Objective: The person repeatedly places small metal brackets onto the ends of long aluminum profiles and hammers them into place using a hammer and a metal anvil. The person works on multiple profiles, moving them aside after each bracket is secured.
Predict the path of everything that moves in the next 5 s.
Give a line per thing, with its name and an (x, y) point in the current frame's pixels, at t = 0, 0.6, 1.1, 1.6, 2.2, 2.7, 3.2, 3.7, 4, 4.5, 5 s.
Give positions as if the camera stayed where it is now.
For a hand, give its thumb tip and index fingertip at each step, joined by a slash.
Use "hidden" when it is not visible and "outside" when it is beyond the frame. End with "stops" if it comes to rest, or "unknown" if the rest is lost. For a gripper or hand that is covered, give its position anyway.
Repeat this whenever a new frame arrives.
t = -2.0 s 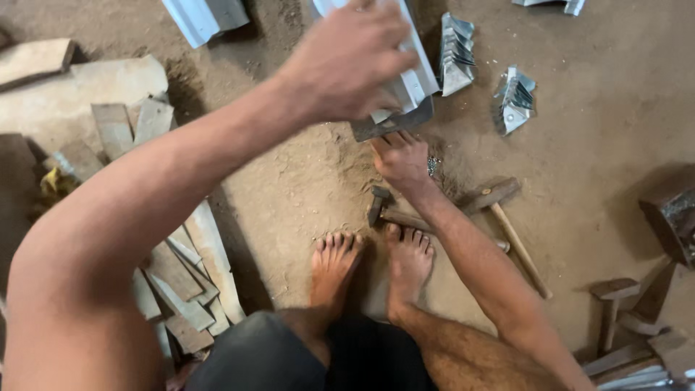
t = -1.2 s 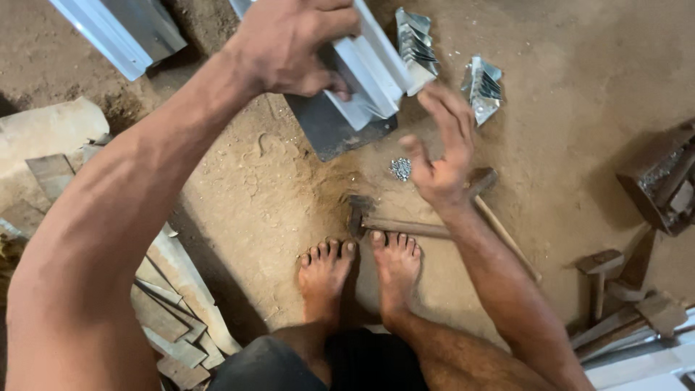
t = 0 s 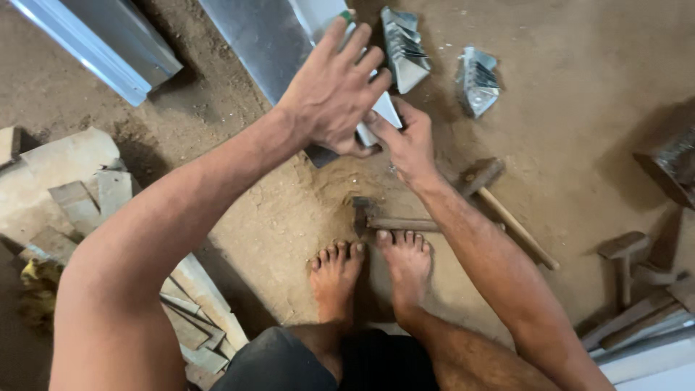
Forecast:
long aluminum profile: (342, 54) (362, 83) (353, 78) (360, 80) (360, 74) (351, 55) outside (310, 28) outside outside outside
large hammer with light wooden handle: (504, 214) (500, 215) (443, 170) (502, 220) (485, 191) (629, 181) (524, 194) (531, 185) stops
small hammer with dark handle: (404, 224) (404, 224) (404, 224) (404, 224) (404, 224) (404, 224) (404, 224) (440, 224) (446, 182) (410, 167) (395, 198)
left hand: (376, 151)/(373, 69) (382, 138)/(392, 61) (383, 139)/(395, 64) (386, 139)/(398, 67) (383, 139)/(400, 73) (381, 140)/(400, 74) (366, 148)/(418, 66) (288, 67)/(304, 38) (374, 40)/(349, 27) (416, 21)/(344, 40) outside
right hand: (376, 120)/(375, 105) (516, 252)/(529, 242) (472, 223)/(482, 218) (488, 230)/(499, 204) (483, 238)/(496, 231) (552, 256)/(546, 247) (524, 219)/(541, 213) (376, 207)/(377, 197) (429, 194)/(432, 176) (403, 166)/(393, 153) (393, 186)/(394, 158)

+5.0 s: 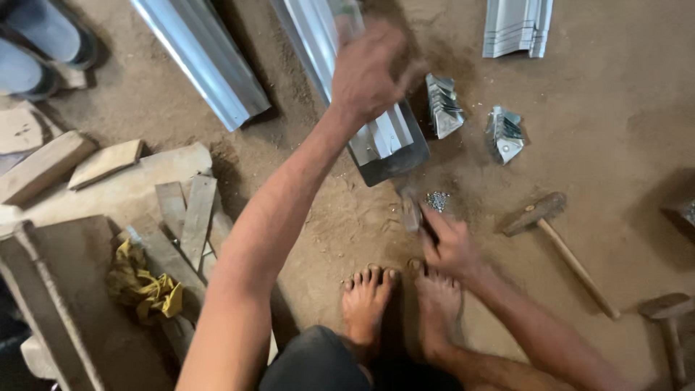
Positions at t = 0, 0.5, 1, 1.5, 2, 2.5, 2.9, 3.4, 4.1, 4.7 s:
long aluminum profile: (342, 65) (139, 23) outside outside outside (229, 5) stops
long aluminum profile: (517, 27) (517, 27) (517, 27) (517, 27) (517, 27) outside outside (349, 26) (356, 64) (357, 74)
small hammer with dark handle: (424, 234) (421, 238) (417, 245) (420, 247) (420, 254) stops
small triangular metal bracket: hidden hidden hidden hidden hidden hidden hidden (518, 147) (477, 206) (447, 200)
left hand: (421, 62)/(389, 38) (226, 99)/(191, 81) (202, 46)/(173, 29) outside (227, 21)/outside (350, 158)/(352, 139) (429, 197)/(457, 146) (382, 166)/(401, 113) (386, 184)/(417, 150) (400, 195)/(431, 154)
right hand: (422, 227)/(424, 202) (412, 246)/(420, 225) (411, 254)/(414, 232) (416, 259)/(423, 235) (489, 133)/(526, 62) (508, 55)/(494, 20) (467, 183)/(468, 169) (465, 168)/(471, 155) (479, 206)/(502, 186) (438, 206)/(454, 177)

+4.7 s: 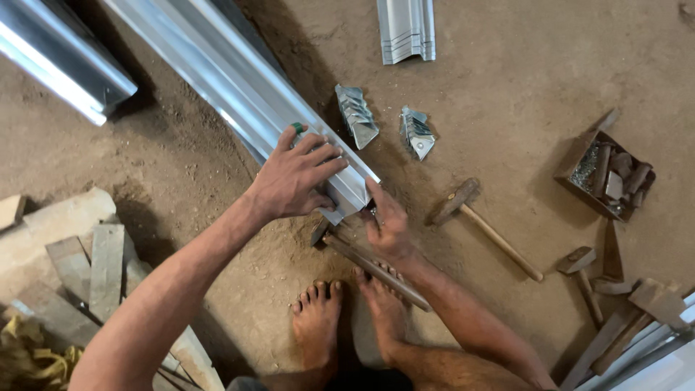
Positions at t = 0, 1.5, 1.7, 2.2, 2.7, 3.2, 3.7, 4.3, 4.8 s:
long aluminum profile: (241, 96) (272, 125) (265, 124) (256, 101) (198, 39) (233, 105) (230, 100) (256, 141) (264, 153)
small hammer with dark handle: (364, 263) hidden hidden (346, 246) (421, 221) (380, 189) (368, 175) (349, 261) (349, 261)
small triangular metal bracket: (367, 204) hidden hidden hidden hidden hidden hidden (317, 220) (314, 204)
left hand: (324, 208)/(344, 163) (321, 209)/(327, 171) (323, 228)/(313, 169) (314, 195)/(299, 163) (315, 175)/(303, 147) (312, 185)/(299, 155) (315, 172)/(296, 146) (330, 220)/(323, 192) (332, 208)/(297, 162)
right hand: (363, 211)/(370, 181) (333, 250)/(368, 179) (331, 257)/(361, 174) (349, 265)/(359, 238) (419, 232)/(412, 216) (382, 172)/(388, 170) (392, 175)/(392, 168) (330, 210)/(330, 205) (378, 194)/(378, 183)

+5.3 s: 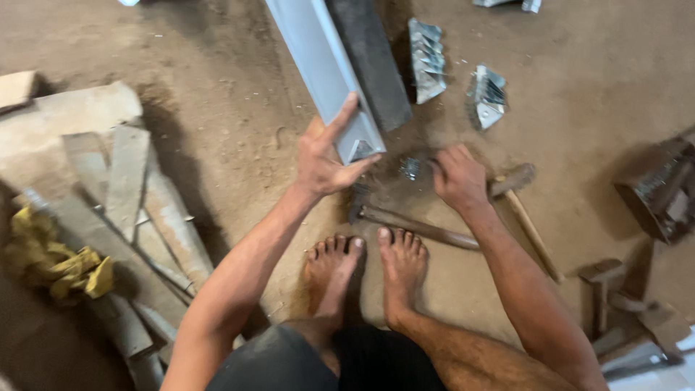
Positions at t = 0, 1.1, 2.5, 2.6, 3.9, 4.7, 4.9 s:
long aluminum profile: (324, 76) (322, 75) (326, 70) (328, 75) (331, 73) (368, 74) (372, 72)
large hammer with light wooden handle: (526, 219) (516, 212) (441, 208) (441, 210) (509, 215) (503, 230) (501, 233)
left hand: (375, 158)/(351, 96) (370, 158)/(347, 90) (368, 153)/(353, 88) (367, 153)/(352, 88) (373, 150)/(355, 88) (350, 113)/(384, 54) (349, 87)/(376, 37)
right hand: (435, 165)/(437, 160) (515, 231)/(532, 224) (439, 221)/(446, 213) (438, 221)/(444, 211) (435, 209)/(444, 189) (428, 169)/(432, 164) (430, 169)/(433, 162)

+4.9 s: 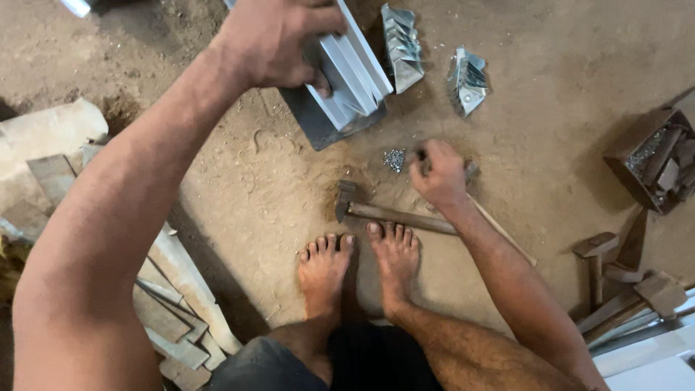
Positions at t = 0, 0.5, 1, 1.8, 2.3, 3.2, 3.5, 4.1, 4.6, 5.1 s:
long aluminum profile: (342, 65) (343, 61) (341, 53) (350, 53) (381, 64) (363, 48) (342, 60) (333, 51) (344, 58) (338, 52)
large hammer with light wooden handle: (491, 220) (491, 220) (491, 220) (491, 220) (491, 220) (491, 220) (472, 213) (430, 159) (469, 201) (443, 161)
left hand: (321, 83)/(342, 28) (327, 87)/(334, 27) (324, 87)/(335, 22) (336, 75)/(338, 28) (427, 35)/(367, 38) (397, 127)/(397, 40) (380, 127)/(387, 55) (375, 135)/(385, 62) (373, 130)/(384, 63) (366, 133)/(383, 64)
right hand: (414, 158)/(417, 151) (412, 157)/(412, 150) (410, 155)/(412, 148) (365, 117)/(389, 64) (384, 89)/(379, 78) (447, 166)/(467, 149) (481, 241)/(498, 233) (459, 218)/(468, 210) (463, 219)/(471, 201) (464, 208)/(485, 201)

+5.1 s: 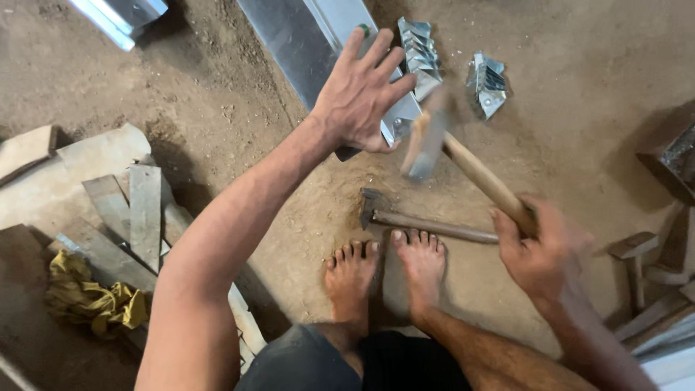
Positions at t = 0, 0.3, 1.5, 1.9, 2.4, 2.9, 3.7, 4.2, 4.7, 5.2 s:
long aluminum profile: (361, 65) (363, 58) (351, 23) outside outside (280, 10) (291, 25) (287, 23) (226, 10) (318, 37)
large hammer with light wooden handle: (467, 165) (626, 247) (542, 195) stops
small hammer with dark handle: (418, 224) (418, 224) (421, 221) (426, 210) (423, 175) (433, 157) (426, 204) (431, 225) stops
small triangular metal bracket: (491, 102) (491, 102) (491, 102) (491, 102) (491, 102) (491, 102) (491, 102) (510, 116) (550, 148) (549, 159)
left hand: (388, 141)/(405, 74) (392, 141)/(405, 74) (358, 74)/(379, 61) (386, 57)/(380, 7) (395, 36)/(353, 40) (408, 33)/(342, 51) (414, 36)/(353, 35) (412, 29)/(371, 21) outside (297, 1)/outside
right hand: (490, 211)/(511, 203) (497, 227)/(491, 223) (402, 220)/(408, 204) (415, 226)/(431, 198) (414, 191)/(424, 159) (415, 168)/(408, 165) (412, 205)/(413, 170) (499, 131)/(512, 116) (551, 151)/(561, 128) (533, 164)/(550, 153)

